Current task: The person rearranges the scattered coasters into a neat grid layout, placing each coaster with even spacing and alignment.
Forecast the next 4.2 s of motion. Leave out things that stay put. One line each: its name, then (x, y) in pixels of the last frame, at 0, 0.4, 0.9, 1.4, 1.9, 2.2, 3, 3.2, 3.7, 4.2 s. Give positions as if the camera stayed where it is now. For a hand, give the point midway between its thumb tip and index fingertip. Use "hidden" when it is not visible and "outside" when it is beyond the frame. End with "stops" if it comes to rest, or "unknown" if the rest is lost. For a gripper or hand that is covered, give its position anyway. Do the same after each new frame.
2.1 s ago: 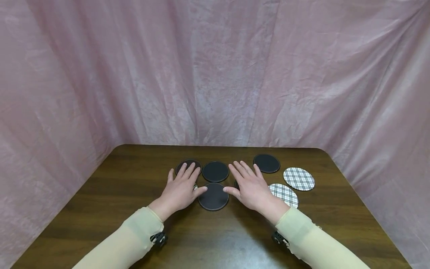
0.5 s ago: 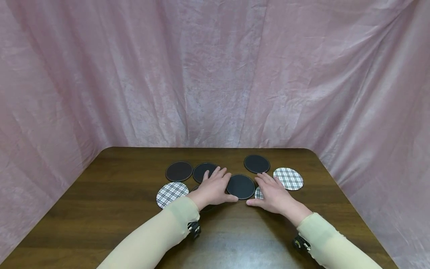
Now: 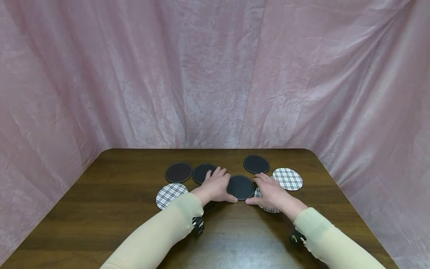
black round coaster: (241, 188) (240, 188) (240, 193) (244, 198) (245, 199) (245, 199) stops
white plaid coaster: (270, 200) (270, 200) (272, 201) (276, 203) (278, 204) (278, 205) (280, 204) stops
left hand: (232, 188) (230, 187) (230, 192) (232, 199) (233, 199) (234, 200) (237, 198) (236, 185) (236, 169) (240, 166)
right hand: (247, 190) (246, 191) (246, 196) (251, 201) (252, 202) (252, 203) (255, 198) (258, 186) (262, 169) (264, 168)

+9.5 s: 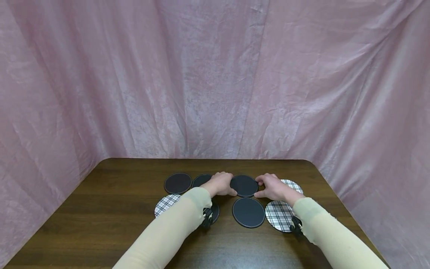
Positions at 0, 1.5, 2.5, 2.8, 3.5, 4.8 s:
left hand: (233, 185) (265, 202) (271, 214) (271, 214) (270, 212) (267, 194)
right hand: (253, 188) (293, 210) (289, 220) (288, 220) (287, 217) (301, 197)

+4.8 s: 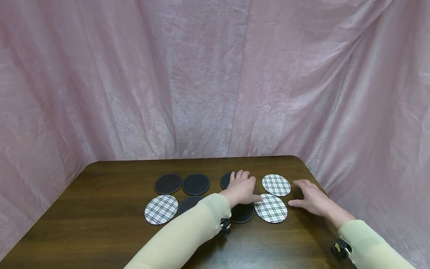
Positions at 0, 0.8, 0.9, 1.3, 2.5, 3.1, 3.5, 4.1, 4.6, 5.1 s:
white plaid coaster: (276, 185) (276, 185) (276, 185) (276, 185) (273, 184) (268, 183) (265, 183) (261, 182) stops
left hand: (256, 190) (259, 182) (259, 182) (260, 184) (260, 186) (255, 185) (251, 185) (249, 185) (248, 184) (240, 179)
right hand: (288, 191) (288, 188) (288, 187) (286, 187) (281, 187) (276, 186) (272, 185) (269, 184) (269, 183) (271, 189)

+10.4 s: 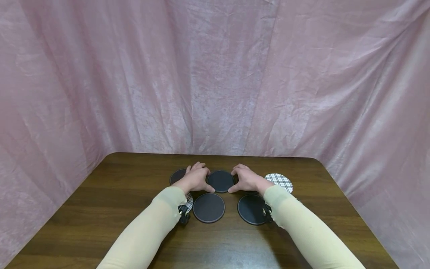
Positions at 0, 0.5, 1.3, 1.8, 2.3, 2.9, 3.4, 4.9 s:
left hand: (210, 182) (211, 182) (203, 180) (200, 188) (202, 200) (200, 209) (199, 209) (205, 210)
right hand: (228, 183) (229, 183) (231, 184) (228, 194) (223, 204) (222, 210) (220, 212) (225, 214)

